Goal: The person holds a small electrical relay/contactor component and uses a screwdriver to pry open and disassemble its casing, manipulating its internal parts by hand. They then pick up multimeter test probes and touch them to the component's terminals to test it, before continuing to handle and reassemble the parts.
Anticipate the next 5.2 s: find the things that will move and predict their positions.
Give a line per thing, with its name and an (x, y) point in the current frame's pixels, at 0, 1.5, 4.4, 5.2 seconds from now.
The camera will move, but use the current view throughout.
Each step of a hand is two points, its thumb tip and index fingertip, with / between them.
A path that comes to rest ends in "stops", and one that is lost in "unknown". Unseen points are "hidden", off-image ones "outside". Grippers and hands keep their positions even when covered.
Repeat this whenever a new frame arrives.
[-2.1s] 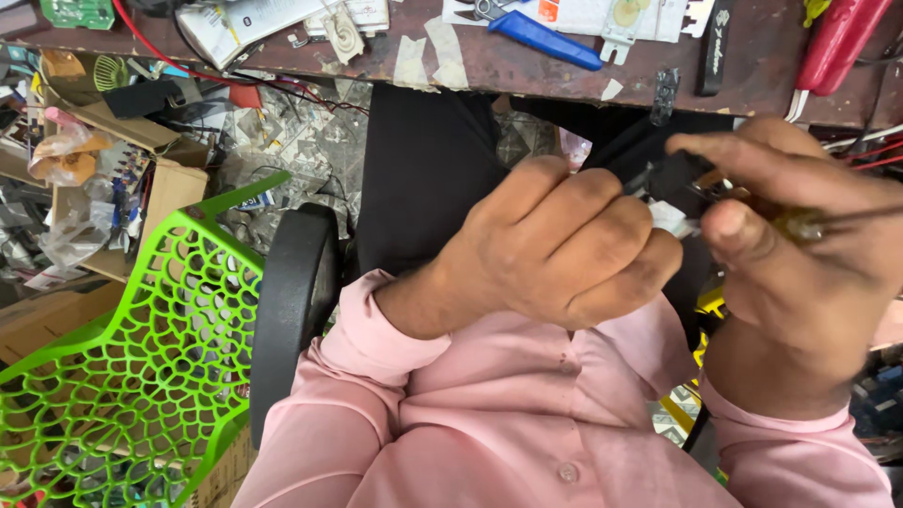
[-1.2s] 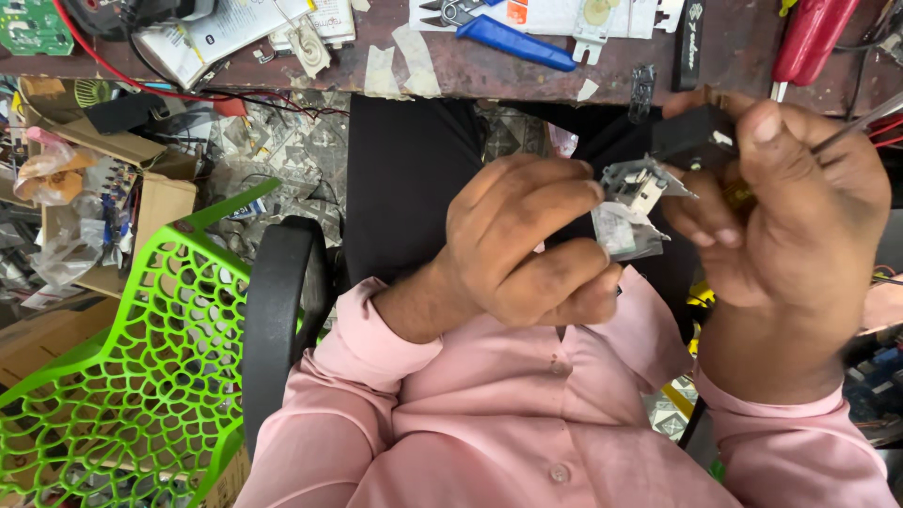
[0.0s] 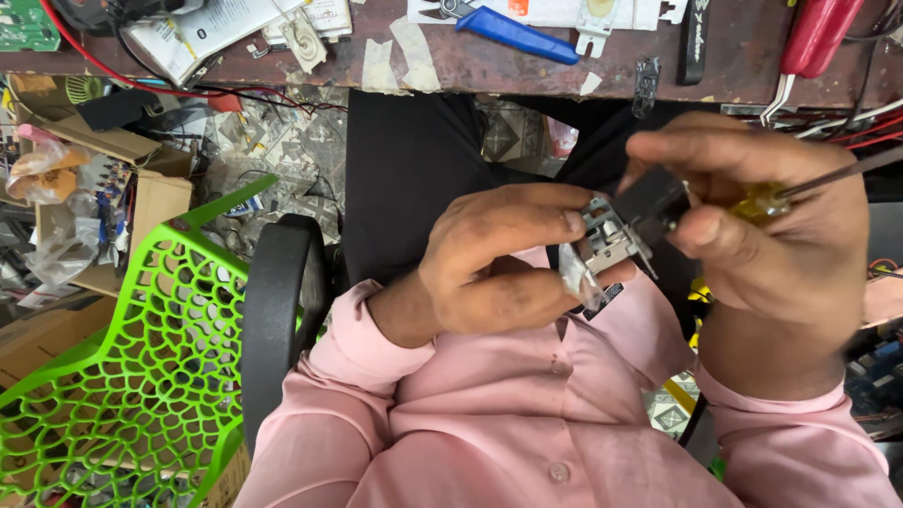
black relay with brass terminals: (653, 202) (639, 178) (834, 149) (764, 308)
metal switch mechanism with tape: (604, 247) (598, 229) hidden hidden
yellow-handled screwdriver: (779, 196) (724, 163) outside (890, 247)
left hand: (626, 267)/(582, 261) (612, 247)/(575, 238) outside (752, 422)/(821, 237)
right hand: (696, 226)/(659, 152) (699, 142)/(606, 148) outside/(842, 91) (735, 333)/(746, 248)

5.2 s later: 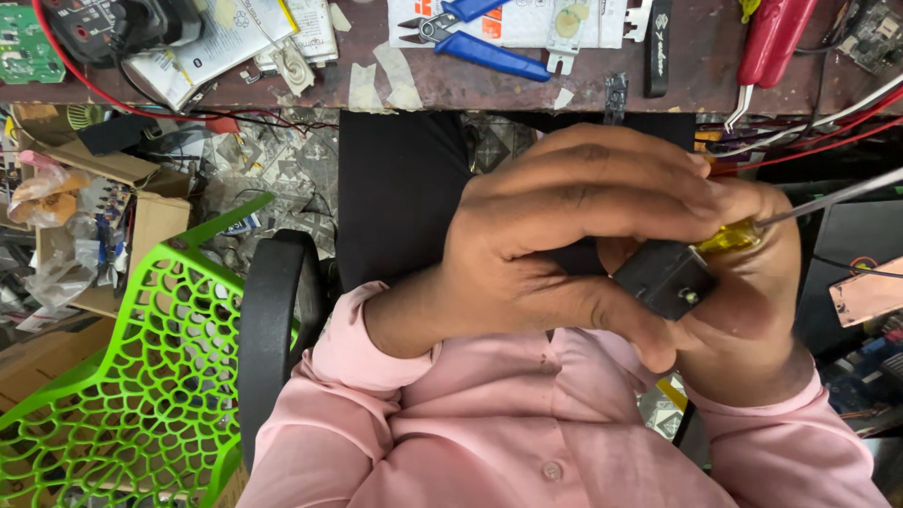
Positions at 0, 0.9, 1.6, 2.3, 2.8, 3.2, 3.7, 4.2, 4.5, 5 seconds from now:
black relay with brass terminals: (665, 279) (658, 281) (661, 245) (653, 258) (669, 269) (659, 271) (643, 262) (625, 242) (611, 231) (611, 236)
yellow-handled screwdriver: (759, 226) (782, 245) (784, 228) (794, 273) (803, 291) (798, 308) (792, 292) (764, 280) (741, 258) (743, 269)
left hand: (655, 373)/(690, 217) (640, 355)/(691, 224) (652, 302)/(686, 189) (606, 231)/(640, 203) (577, 271)/(630, 246) (599, 255)/(624, 254) (596, 248)/(600, 237) (580, 236)/(584, 214) (569, 231)/(570, 201) (570, 232)/(575, 191)
right hand: (643, 301)/(662, 234) (646, 280)/(689, 233) (672, 297)/(700, 204) (646, 295)/(712, 232) (691, 258)/(724, 263) (665, 279)/(705, 274) (648, 258)/(775, 243) (633, 249)/(708, 211) (618, 230)/(666, 181) (611, 234)/(663, 195)

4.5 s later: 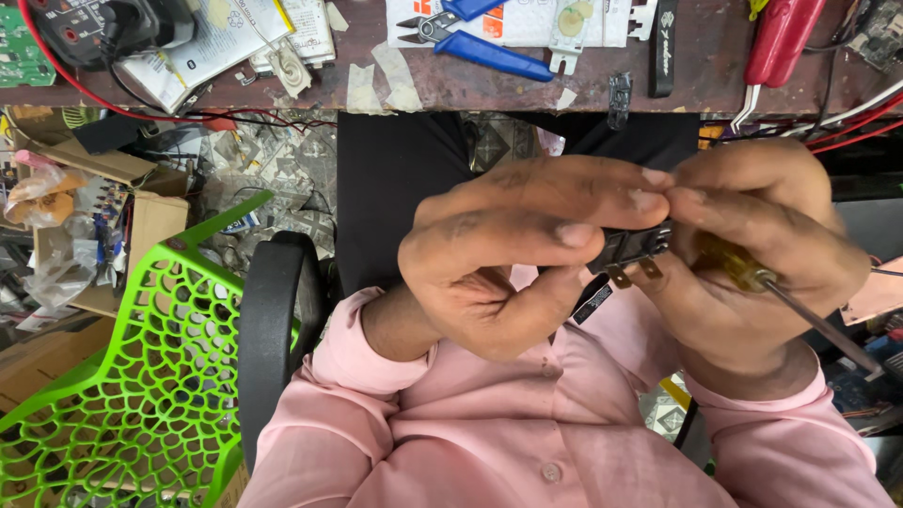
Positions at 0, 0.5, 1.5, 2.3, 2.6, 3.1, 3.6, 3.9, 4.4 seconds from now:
black relay with brass terminals: (628, 250) (628, 254) (611, 253) (654, 237) (644, 234) (640, 246) (654, 256) (656, 249) (645, 248)
yellow-handled screwdriver: (765, 278) (766, 289) (745, 285) (713, 200) (706, 203) (695, 205) (696, 208) (692, 211) (686, 210)
left hand: (586, 253)/(591, 227) (586, 251)/(596, 214) (564, 245)/(582, 219) (675, 293)/(643, 188) (666, 278)/(625, 177) (649, 303)/(622, 186) (658, 280)/(636, 213) (654, 257)/(636, 219) (653, 259)/(631, 222)
right hand: (633, 245)/(685, 195) (625, 249)/(682, 210) (621, 251)/(667, 215) (697, 255)/(619, 224) (693, 248)/(620, 242) (692, 276)/(627, 218) (700, 274)/(650, 218) (697, 258)/(629, 230) (695, 242)/(608, 235)

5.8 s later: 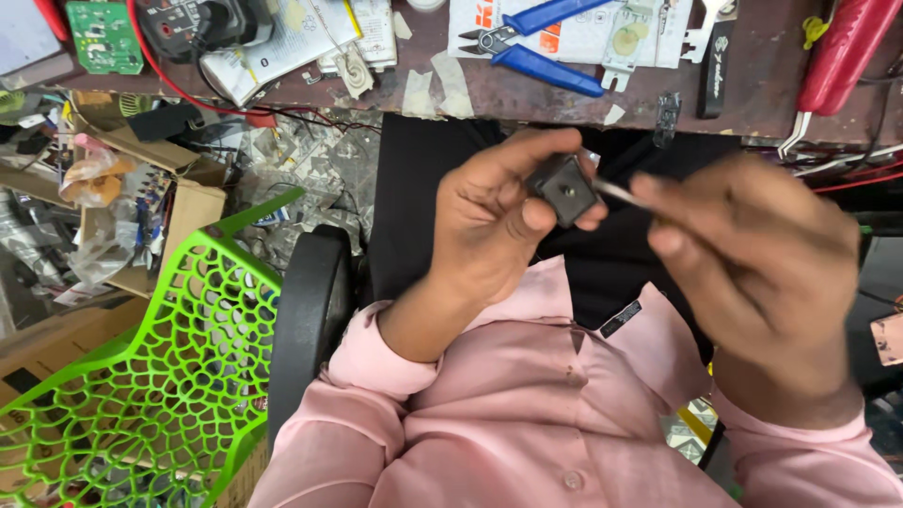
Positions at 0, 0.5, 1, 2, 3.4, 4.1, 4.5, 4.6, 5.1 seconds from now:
black relay with brass terminals: (564, 189) (594, 255) (588, 289) (639, 312) (660, 276) (641, 239) (639, 233) (648, 232) (640, 225)
yellow-handled screwdriver: (691, 223) (700, 303) (687, 285) (757, 318) (742, 281) (737, 247) (726, 246) (739, 248) (723, 246)
left hand: (540, 212)/(566, 141) (560, 295)/(613, 197) (645, 319)/(614, 243) (686, 376)/(658, 262) (696, 357)/(678, 224) (684, 316)/(654, 184) (681, 304)/(649, 175) (683, 307)/(653, 176) (678, 297)/(645, 167)
right hand: (653, 219)/(656, 175) (656, 303)/(662, 270) (636, 291)/(661, 260) (684, 315)/(710, 283) (674, 275)/(706, 250) (675, 241)/(697, 219) (670, 241)/(696, 220) (671, 239)/(698, 216) (679, 244)/(686, 203)

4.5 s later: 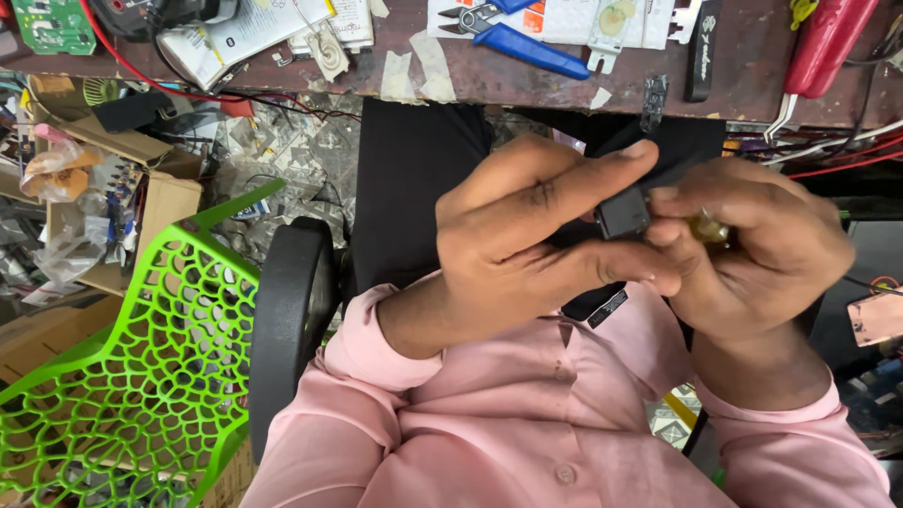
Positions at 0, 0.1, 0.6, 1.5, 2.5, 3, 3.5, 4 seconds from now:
black relay with brass terminals: (622, 213) (630, 213) (603, 205) (571, 113) (564, 139) (566, 149) (525, 57) (492, 50)
yellow-handled screwdriver: (710, 229) (722, 231) (704, 228) (773, 28) (739, 49) (757, 40) stops
left hand: (666, 288)/(632, 150) (668, 291)/(636, 152) (662, 281)/(628, 143) (594, 152)/(535, 98) (555, 167)/(486, 92) (570, 192)/(507, 97) outside (196, 78)/(197, 74)
right hand: (654, 223)/(680, 200) (656, 221)/(683, 196) (663, 226)/(671, 183) (759, 82)/(797, 6) (728, 85)/(758, 47) (546, 173)/(559, 112) (470, 115)/(467, 15) (355, 164)/(337, 146)

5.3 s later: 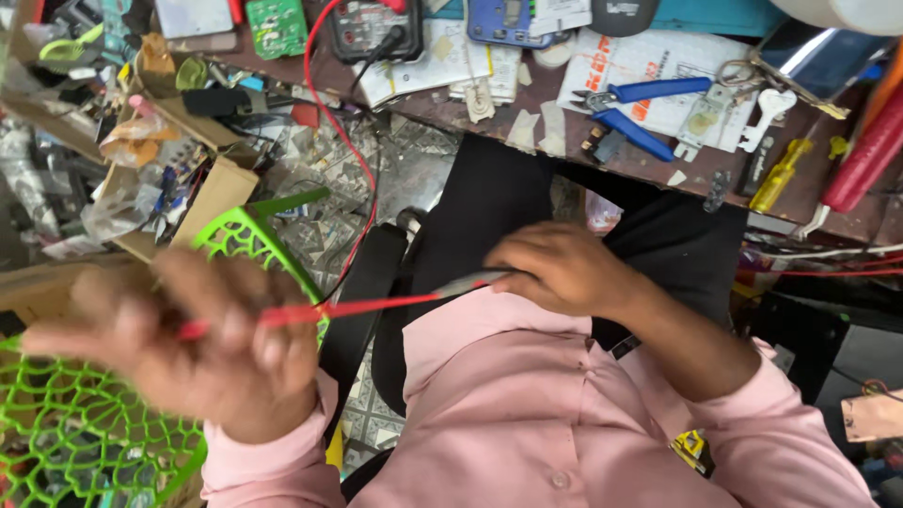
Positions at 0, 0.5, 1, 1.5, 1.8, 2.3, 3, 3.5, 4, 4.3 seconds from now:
black relay with brass terminals: (604, 145) (604, 145) (604, 145) (604, 145) (602, 115) (614, 136) (609, 144) (596, 111) (584, 88) (584, 88)
gray multimeter probe with red lead: (473, 282) (467, 267) (326, 228) (426, 142) (502, 85) (494, 69) (503, 103) (515, 90) (518, 89) (527, 87)
gray multimeter probe with black lead: (498, 271) (523, 270) (617, 277) (781, 166) (649, 81) (633, 108) (639, 144) (625, 129) (703, 75) (675, 76)
left hand: (54, 349)/(158, 293) (501, 263)/(527, 254) (357, 240)/(349, 241) (413, 133)/(459, 114) (534, 68)/(534, 41) (540, 69)/(551, 66) (551, 100)/(553, 98) (560, 90)/(562, 83) (560, 83)/(563, 80) (564, 83)/(559, 75)
right hand: (496, 288)/(495, 269) (513, 296)/(533, 282) (593, 289)/(587, 268) (768, 182)/(772, 139) (594, 84)/(627, 61) (567, 110)/(620, 105) (571, 137)/(627, 138) (569, 120)/(609, 112) (662, 72)/(676, 58) (652, 94)/(664, 72)

